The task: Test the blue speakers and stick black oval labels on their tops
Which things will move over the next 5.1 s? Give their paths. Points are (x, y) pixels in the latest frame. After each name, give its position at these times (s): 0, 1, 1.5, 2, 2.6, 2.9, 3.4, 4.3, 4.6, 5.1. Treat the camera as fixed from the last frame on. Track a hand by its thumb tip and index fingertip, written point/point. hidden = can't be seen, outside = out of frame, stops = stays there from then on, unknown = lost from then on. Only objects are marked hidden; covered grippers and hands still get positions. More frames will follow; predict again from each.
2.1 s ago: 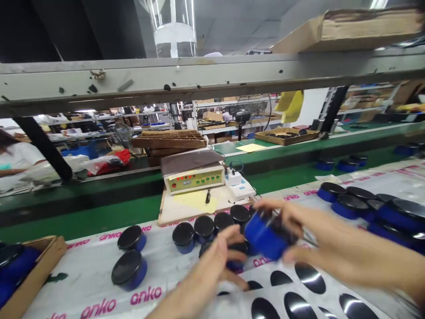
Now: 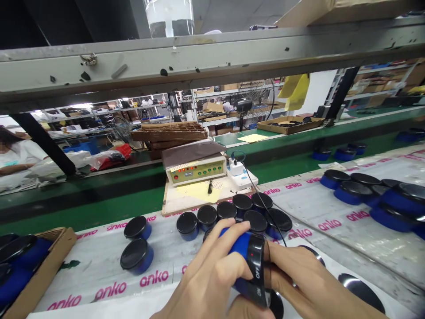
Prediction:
blue speaker with black top: (246, 264) (189, 260) (188, 254) (188, 254) (188, 254) (181, 249) (182, 262) (136, 236) (139, 235) (143, 232)
blue speaker with black top: (214, 244) (214, 244) (214, 244) (214, 244) (216, 246) (217, 247) (180, 259) (180, 259) (180, 259) (224, 261)
blue speaker with black top: (238, 237) (238, 237) (238, 237) (238, 237) (238, 237) (236, 240) (237, 241) (205, 254) (205, 254) (237, 242)
blue speaker with black top: (255, 222) (255, 222) (255, 222) (255, 222) (258, 236) hidden hidden hidden hidden hidden
black power cable: (269, 213) (294, 212) stops
left hand: (269, 300)/(261, 291) (195, 273)/(195, 240) (149, 237)/(139, 218) (133, 230)/(131, 219) (238, 254)/(228, 224) (221, 266)/(219, 229) (207, 238)/(207, 217) (138, 214)/(135, 222) (162, 226)/(163, 217) (231, 287)/(223, 246)

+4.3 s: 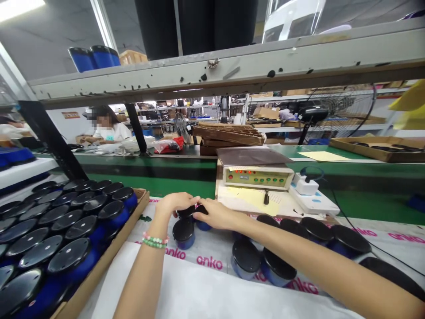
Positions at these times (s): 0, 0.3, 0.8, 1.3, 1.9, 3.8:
blue speaker with black top: (245, 226) (245, 226) (245, 226) (251, 234) (262, 249) hidden
blue speaker with black top: (292, 230) (292, 230) (292, 230) (299, 224) (289, 206) (205, 238)
blue speaker with black top: (246, 259) (246, 259) (298, 286) (292, 283) stops
blue speaker with black top: (278, 267) (278, 267) (323, 273) stops
left hand: (201, 199)/(194, 205) (231, 218)/(227, 211) outside/(297, 269) (251, 251)/(255, 230) (263, 271)/(267, 237) (212, 207)/(207, 206)
right hand: (197, 207)/(197, 207) (259, 245)/(250, 232) (308, 261)/(298, 248) (301, 226)/(287, 215) (294, 210)/(282, 196) unknown

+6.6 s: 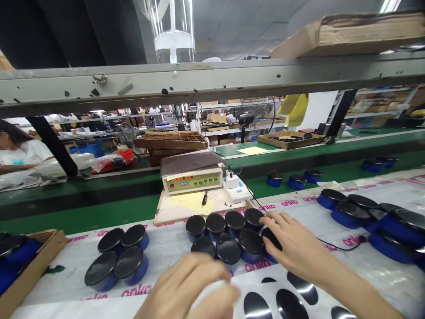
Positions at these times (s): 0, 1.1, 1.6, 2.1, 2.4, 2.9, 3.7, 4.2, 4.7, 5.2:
blue speaker with black top: (195, 227) (195, 227) (195, 227) (195, 227) (195, 227) (196, 225) (202, 244) (202, 246) (202, 245) (194, 232)
blue speaker with black top: (203, 250) (205, 250) (156, 233) stops
blue speaker with black top: (228, 252) (228, 252) (228, 252) (228, 252) (208, 255) (221, 255) (225, 254) stops
blue speaker with black top: (251, 245) (251, 245) (251, 245) (251, 245) (236, 253) (255, 247) (252, 246) stops
blue speaker with black top: (272, 241) hidden hidden (247, 250) hidden hidden (273, 244) stops
left hand: (229, 282)/(238, 279) (124, 215)/(127, 208) (139, 228)/(138, 228) (182, 251)/(185, 224) (212, 282)/(213, 238) (208, 249)/(217, 224) (202, 269)/(206, 230) (201, 269)/(203, 234) (202, 269)/(202, 234) (184, 247)/(182, 196)
right hand: (259, 238)/(253, 228) (193, 251)/(183, 240) (137, 237)/(136, 228) (234, 253)/(229, 227) (227, 275)/(219, 236) (250, 255)/(240, 226) (223, 265)/(211, 247) (210, 230)/(204, 216) (212, 228)/(198, 221) (185, 240)/(176, 221)

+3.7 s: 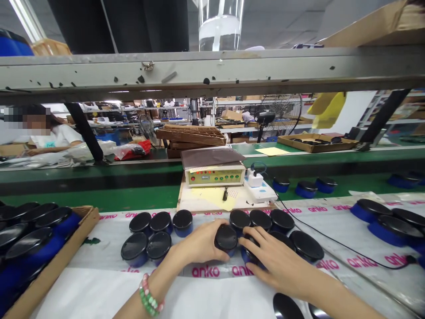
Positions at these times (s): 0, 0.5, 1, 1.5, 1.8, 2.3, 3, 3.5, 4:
blue speaker with black top: (226, 239) (225, 241) (225, 240) (221, 226) (213, 236) (197, 252) (181, 246) hidden hidden
left hand: (230, 263)/(232, 226) (229, 264)/(228, 229) (230, 263)/(228, 230) (216, 240)/(212, 189) (185, 210)/(187, 198) (180, 214)/(178, 214) (187, 213)/(185, 214) (225, 219)/(224, 205) (243, 216)/(240, 212)
right hand: (251, 263)/(238, 244) (237, 226)/(228, 212) (237, 224)/(223, 216) (218, 233)/(207, 213) (211, 237)/(201, 228) (198, 264)/(181, 256) (179, 269)/(171, 237) (293, 199)/(290, 192) (276, 187)/(274, 179)

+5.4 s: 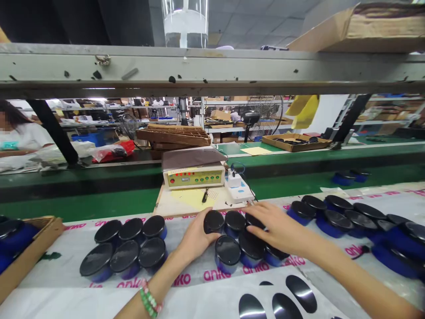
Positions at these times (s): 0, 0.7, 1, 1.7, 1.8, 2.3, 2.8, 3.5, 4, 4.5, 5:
blue speaker with black top: (213, 223) (206, 222) (206, 222) (206, 222) (206, 222) (206, 222) (214, 236) (224, 253) (227, 238) stops
blue speaker with black top: (227, 253) (229, 252) (226, 238) (231, 254) (229, 255) (224, 235) (172, 232) stops
blue speaker with black top: (252, 248) (252, 248) (251, 248) (250, 248) (250, 251) (224, 259) (224, 259) (249, 249) (248, 253) stops
left hand: (218, 234)/(213, 208) (233, 278)/(225, 243) (229, 261)/(228, 229) (233, 285)/(227, 239) (232, 283)/(228, 244) (185, 228)/(185, 202) (151, 214)/(154, 199) (228, 283)/(226, 237) (228, 255)/(226, 221) (226, 256)/(234, 228) (226, 255)/(234, 229)
right hand: (249, 224)/(242, 209) (228, 224)/(220, 211) (224, 244)/(217, 221) (248, 265)/(235, 237) (248, 262)/(235, 235) (218, 237)/(209, 229) (166, 220)/(167, 210) (249, 255)/(238, 231) (244, 258)/(237, 236) (239, 256)/(236, 232) (239, 256)/(237, 231)

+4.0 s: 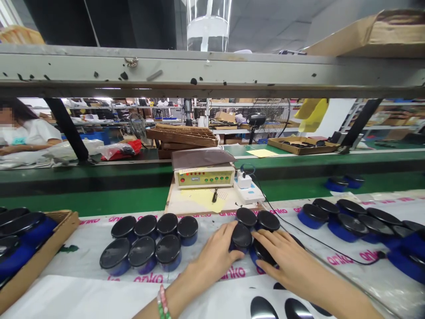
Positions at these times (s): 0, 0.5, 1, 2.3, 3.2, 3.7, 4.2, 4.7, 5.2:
blue speaker with black top: (240, 238) (242, 238) (242, 239) (238, 242) (194, 253) (194, 253) (195, 253) (199, 261) (198, 263)
black oval label: hidden hidden hidden hidden outside outside (229, 252) (195, 254) (195, 255)
left hand: (243, 255)/(239, 222) (240, 256)/(248, 229) (240, 256)/(248, 230) (234, 262)/(232, 206) outside/(239, 310) outside/(235, 311) (204, 277)/(187, 247) (201, 270)/(188, 243) (202, 268)/(189, 244)
right hand: (260, 259)/(251, 237) (254, 256)/(250, 233) (254, 256)/(251, 232) (237, 251)/(225, 230) outside outside (229, 237)/(234, 248) (204, 239)/(209, 254) (202, 241)/(207, 252)

